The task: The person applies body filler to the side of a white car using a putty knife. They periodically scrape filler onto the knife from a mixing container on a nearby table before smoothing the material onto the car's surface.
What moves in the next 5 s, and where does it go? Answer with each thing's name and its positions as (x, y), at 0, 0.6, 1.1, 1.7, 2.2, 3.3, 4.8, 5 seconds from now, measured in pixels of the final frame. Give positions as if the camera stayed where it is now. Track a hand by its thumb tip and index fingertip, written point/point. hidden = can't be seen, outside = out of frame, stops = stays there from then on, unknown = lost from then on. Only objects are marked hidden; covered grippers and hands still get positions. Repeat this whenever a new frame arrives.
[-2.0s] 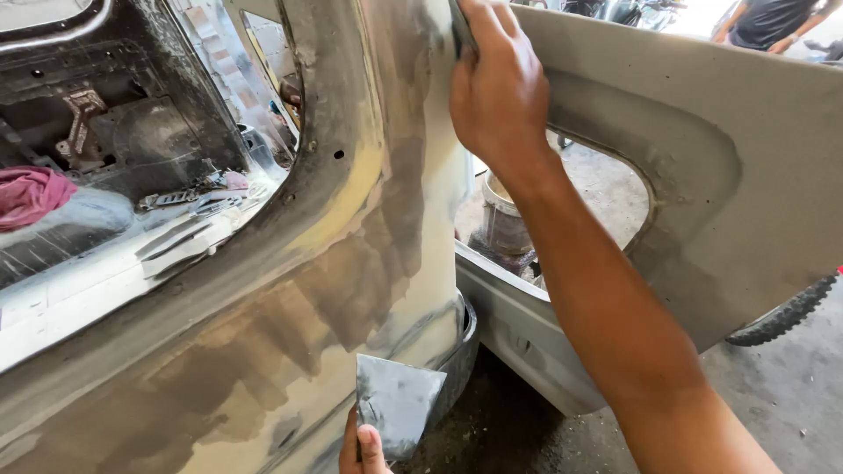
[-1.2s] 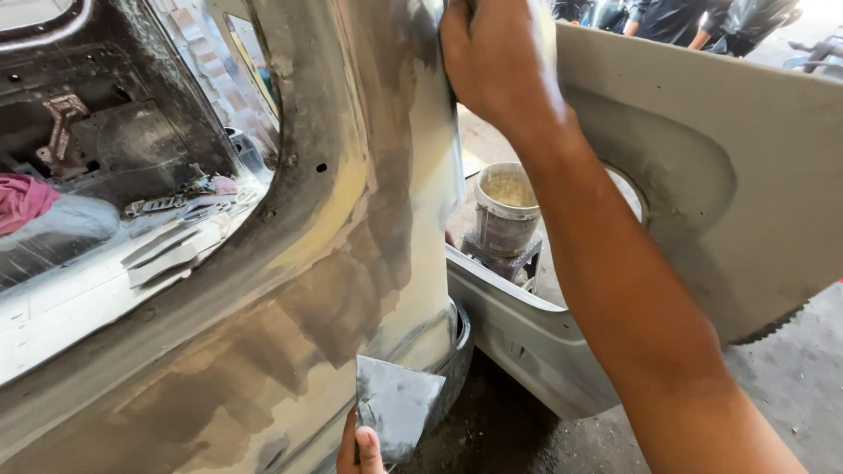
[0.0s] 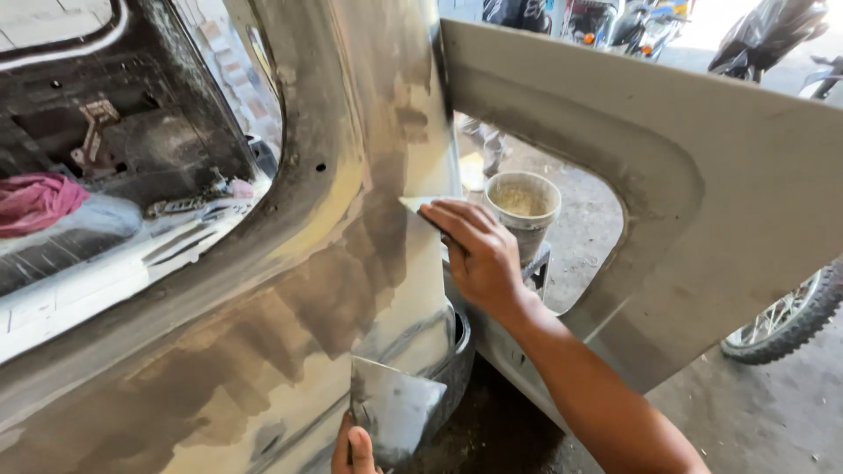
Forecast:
dark stained metal putty knife: (432, 213) (414, 220) (424, 50) (393, 130) (400, 108) (416, 59) (427, 86) (411, 160)
left hand: (351, 419)/(347, 403) (340, 437)/(338, 415) (341, 433)/(337, 415) (345, 424)/(343, 406) (335, 432)/(333, 410) (335, 425)/(336, 399) (349, 424)/(347, 408) (343, 422)/(343, 407)
right hand: (457, 237)/(427, 206) (434, 246)/(408, 207) (446, 71)/(404, 26) (443, 163)/(401, 129) unknown

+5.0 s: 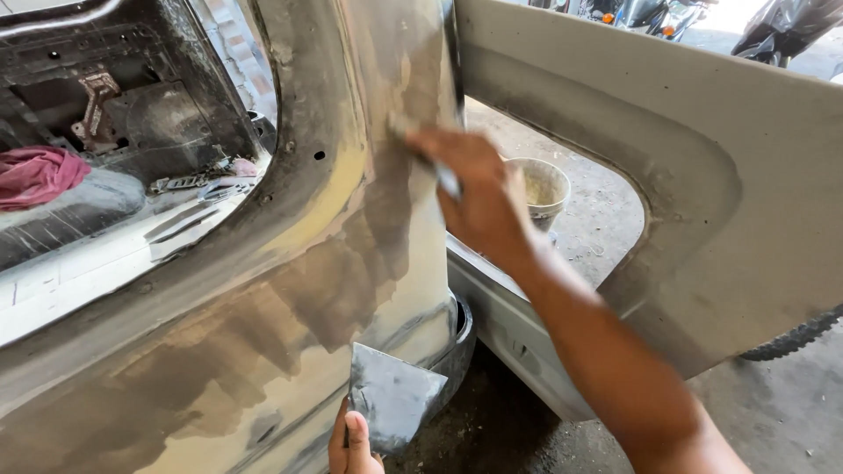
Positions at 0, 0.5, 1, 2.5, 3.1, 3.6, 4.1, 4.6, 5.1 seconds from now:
light grey metal putty knife: (393, 392) (395, 399) (389, 398) (380, 409) (381, 402) (385, 415) (382, 413) (359, 424) (334, 419)
dark stained metal putty knife: (424, 154) (427, 43) (415, 97) (405, 197) (412, 279) (402, 172) (437, 314) (418, 371) (430, 470)
left hand: (349, 414)/(349, 398) (349, 416)/(349, 401) (344, 413)/(349, 394) (336, 428)/(345, 402) (338, 420)/(346, 402) (339, 437)/(347, 414) (333, 440)/(344, 420) (309, 438)/(329, 422) (280, 442)/(297, 422)
right hand: (450, 178)/(410, 144) (463, 87)/(422, 42) (455, 140)/(407, 93) (427, 216)/(388, 206) (424, 293)/(393, 278) (420, 189)/(385, 181) (442, 323)/(428, 297) (435, 364)/(418, 338) (430, 447)/(411, 431)

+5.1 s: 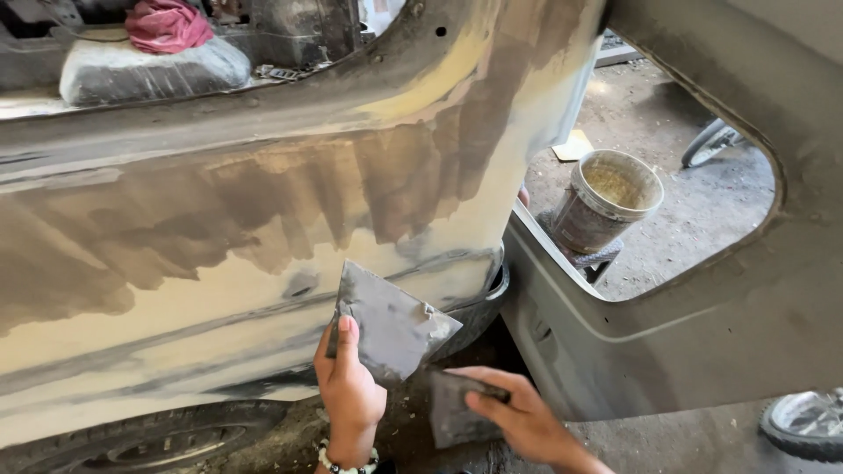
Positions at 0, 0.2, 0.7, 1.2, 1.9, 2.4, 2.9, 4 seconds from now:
light grey metal putty knife: (393, 324) (395, 338) (417, 421) (214, 473) outside outside outside outside
dark stained metal putty knife: (464, 407) (510, 352) (397, 318) (346, 398) outside outside outside outside
left hand: (342, 321)/(360, 312) (344, 327)/(362, 311) (375, 390)/(393, 380) outside/(174, 461) outside outside outside outside
right hand: (473, 387)/(455, 367) (529, 327)/(523, 311) (409, 301)/(397, 331) (352, 385)/(351, 377) outside outside outside outside

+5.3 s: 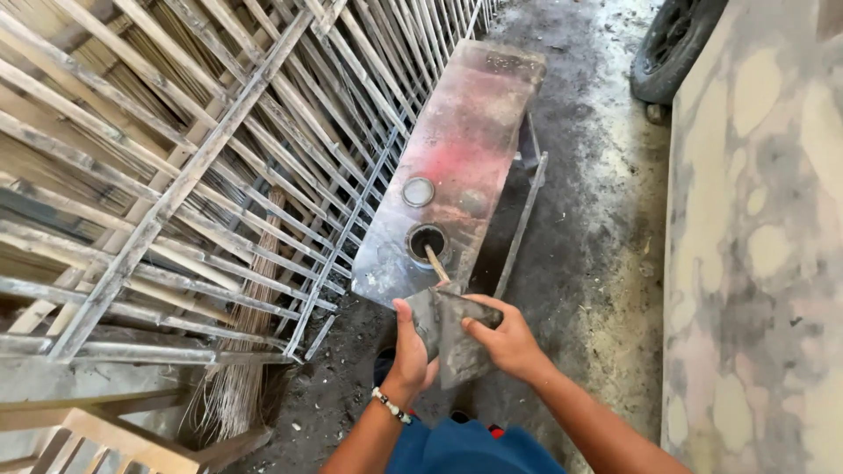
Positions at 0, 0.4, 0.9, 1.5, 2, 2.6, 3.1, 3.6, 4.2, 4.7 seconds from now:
light grey metal putty knife: (424, 320) (419, 279) (413, 248) (414, 258) (407, 271) (400, 272) (400, 305) (401, 302) (394, 303) (406, 286)
dark stained metal putty knife: (464, 337) (444, 307) (428, 297) (440, 282) (426, 296) (452, 298) (485, 293) (438, 310) (443, 300) (422, 320)
left hand: (397, 303)/(447, 285) (396, 256)/(436, 248) (385, 228)/(434, 232) (396, 233)/(446, 247) (396, 238)/(444, 255) (378, 233)/(431, 255) (388, 293)/(394, 287) (389, 285)/(394, 288) (385, 284)/(393, 285) (398, 271)/(402, 274)
right hand: (465, 321)/(460, 303) (447, 292)/(445, 278) (431, 280)/(435, 267) (447, 270)/(451, 257) (430, 280)/(432, 267) (460, 279)/(460, 269) (501, 284)/(503, 276) (455, 297)/(452, 290) (454, 296)/(451, 289) (443, 308)/(441, 302)

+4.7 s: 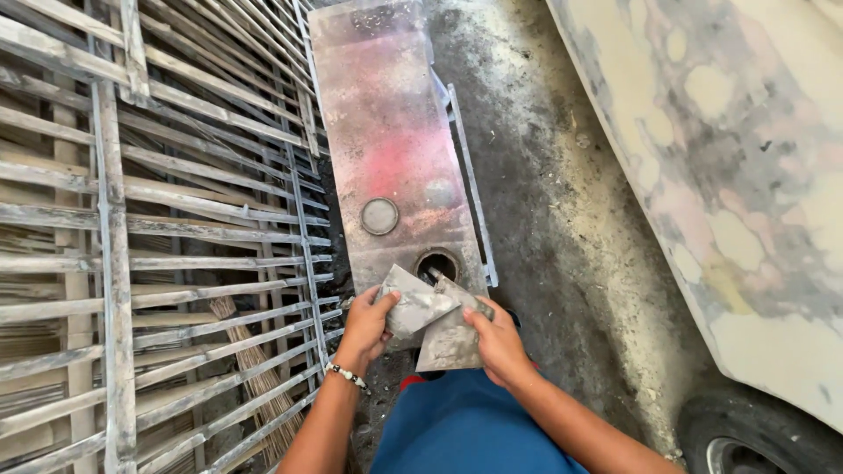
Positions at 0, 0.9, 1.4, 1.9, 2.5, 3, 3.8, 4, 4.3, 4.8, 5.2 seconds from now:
light grey metal putty knife: (412, 302) (421, 289) (425, 297) (401, 318) (392, 309) (398, 294) (387, 278) (387, 287) stops
dark stained metal putty knife: (452, 332) (468, 257) (450, 272) (473, 288) (463, 281) (433, 272) (417, 259) (407, 261) stops
left hand: (396, 292)/(399, 289) (405, 278)/(406, 279) (410, 289)/(409, 286) (385, 312)/(385, 311) (378, 302)/(380, 293) (379, 279)/(391, 290) (398, 299)/(396, 285) (399, 302)/(404, 279) (398, 305)/(398, 310) (390, 302)/(395, 298) (387, 306)/(388, 303)
right hand: (467, 310)/(459, 301) (494, 274)/(487, 264) (469, 288)/(459, 273) (466, 277)/(462, 262) (461, 270)/(463, 261) (436, 271)/(436, 266) (412, 297)/(409, 264) (407, 303)/(399, 268) (405, 305)/(398, 271) (410, 303)/(406, 269) (411, 304)/(409, 271)

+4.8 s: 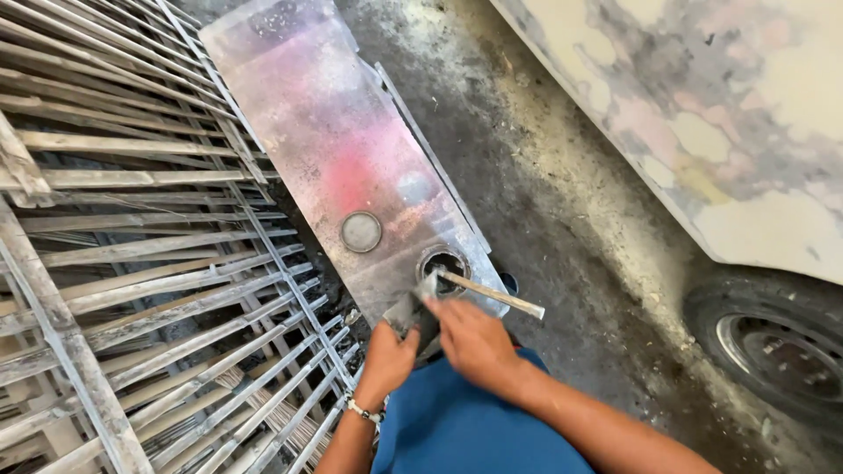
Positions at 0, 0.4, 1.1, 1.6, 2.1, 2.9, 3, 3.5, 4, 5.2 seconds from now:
light grey metal putty knife: (407, 316) (406, 317) (404, 297) (409, 304) (427, 322) (448, 366) (449, 367) (428, 324) (452, 329) (436, 335)
dark stained metal putty knife: (427, 288) (425, 290) (432, 326) (428, 319) (454, 284) (477, 323) (481, 326) (476, 358) (486, 302) (462, 330)
left hand: (420, 328)/(423, 321) (419, 333)/(417, 328) (398, 317)/(410, 297) (411, 329)/(416, 322) (400, 328)/(407, 319) (463, 340)/(475, 360) (464, 342)/(474, 359) (439, 309)/(450, 325) (434, 293)/(429, 311) (422, 285)/(417, 296)
right hand: (443, 326)/(429, 294) (444, 326)/(431, 293) (465, 356)/(446, 323) (460, 341)/(442, 310) (467, 307)/(461, 281) (480, 297)/(481, 296) (481, 303)/(483, 302) (479, 327)/(478, 322) (499, 306)/(505, 293) (475, 347)/(460, 330)

